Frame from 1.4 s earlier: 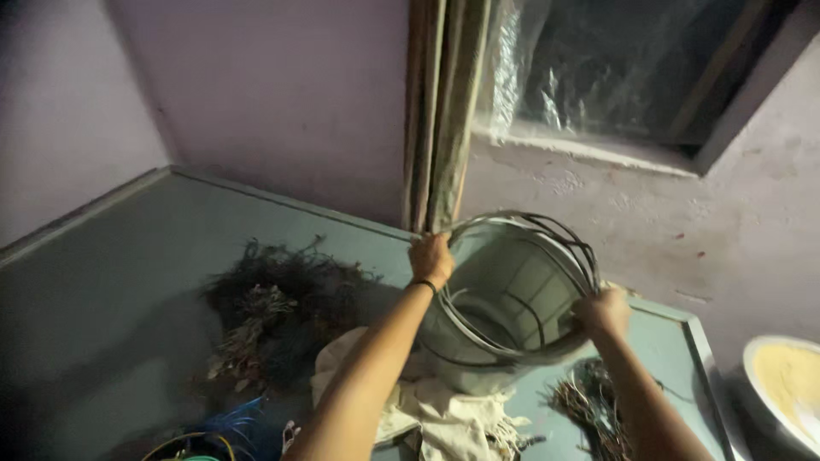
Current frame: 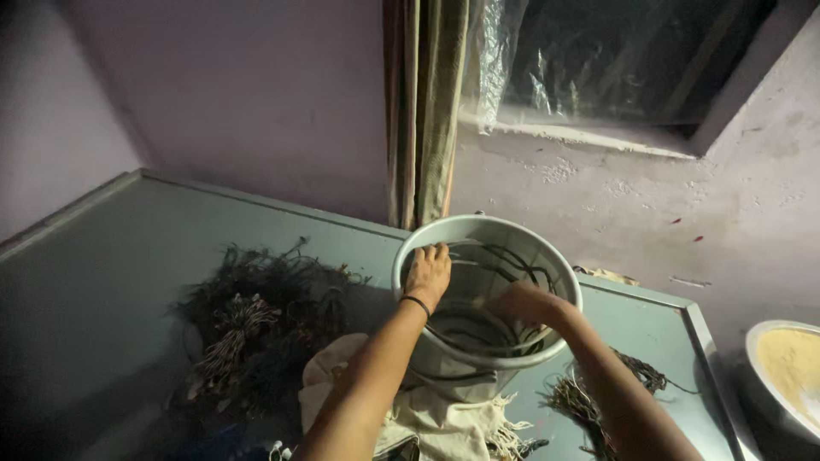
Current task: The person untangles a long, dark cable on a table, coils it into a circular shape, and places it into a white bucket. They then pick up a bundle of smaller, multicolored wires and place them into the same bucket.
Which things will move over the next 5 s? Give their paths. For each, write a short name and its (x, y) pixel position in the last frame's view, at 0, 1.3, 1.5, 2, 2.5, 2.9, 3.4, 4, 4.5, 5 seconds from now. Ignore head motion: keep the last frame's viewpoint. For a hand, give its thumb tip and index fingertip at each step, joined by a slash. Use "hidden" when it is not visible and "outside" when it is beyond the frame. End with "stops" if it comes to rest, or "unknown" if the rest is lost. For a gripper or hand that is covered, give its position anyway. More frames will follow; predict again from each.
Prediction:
coiled long dark cable: (487, 295) (489, 299) (490, 302) (495, 296) (501, 289) (506, 295) (503, 288) (505, 291) (486, 291) (486, 291)
left hand: (443, 265)/(441, 253) (439, 275)/(436, 259) (439, 283)/(442, 271) (446, 285)/(444, 266) (441, 296)/(443, 281) (440, 295)/(440, 277) (454, 289)/(457, 273) (478, 297)/(494, 259) (484, 278)/(500, 235) (522, 249)/(532, 222)
right hand: (499, 306)/(493, 308) (507, 358)/(513, 363) (507, 360)/(515, 368) (505, 347)/(508, 353) (510, 348)/(502, 341) (520, 340)/(510, 337) (546, 312)/(546, 309) (560, 309)/(571, 267) (566, 298)/(581, 258) (578, 294)/(594, 261)

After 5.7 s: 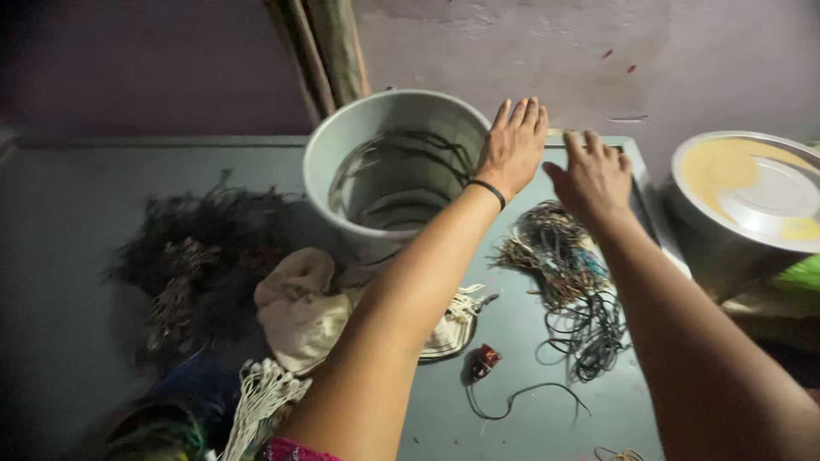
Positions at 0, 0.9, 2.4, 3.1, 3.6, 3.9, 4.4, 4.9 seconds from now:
bundle of thin multicolored wires: (547, 247) (547, 247) (571, 244) (582, 240) (592, 188) (593, 140) (476, 106) (428, 163)
left hand: (536, 145)/(539, 108) (546, 187)/(551, 163) (552, 273)/(558, 266) (541, 284)/(542, 273) (565, 224)/(559, 212) (570, 169)/(566, 148) (422, 139)/(424, 122) (408, 170)/(404, 167)
right hand: (545, 168)/(566, 132) (578, 214)/(593, 176) (596, 258)/(591, 220) (596, 235)/(605, 218) (602, 177)/(620, 154) (586, 128)/(605, 119) (492, 110)/(501, 94) (430, 163)/(432, 140)

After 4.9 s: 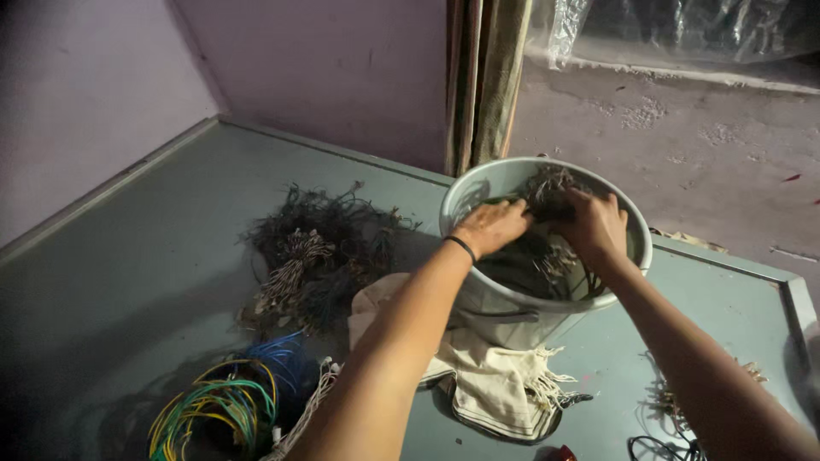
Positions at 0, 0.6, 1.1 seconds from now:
bundle of thin multicolored wires: (545, 224) (539, 245) (519, 266)
left hand: (520, 224)/(516, 219) (509, 247)/(513, 226) (432, 213)/(432, 170)
right hand: (546, 224)/(554, 202) (558, 249)/(562, 229) (486, 216)/(489, 169)

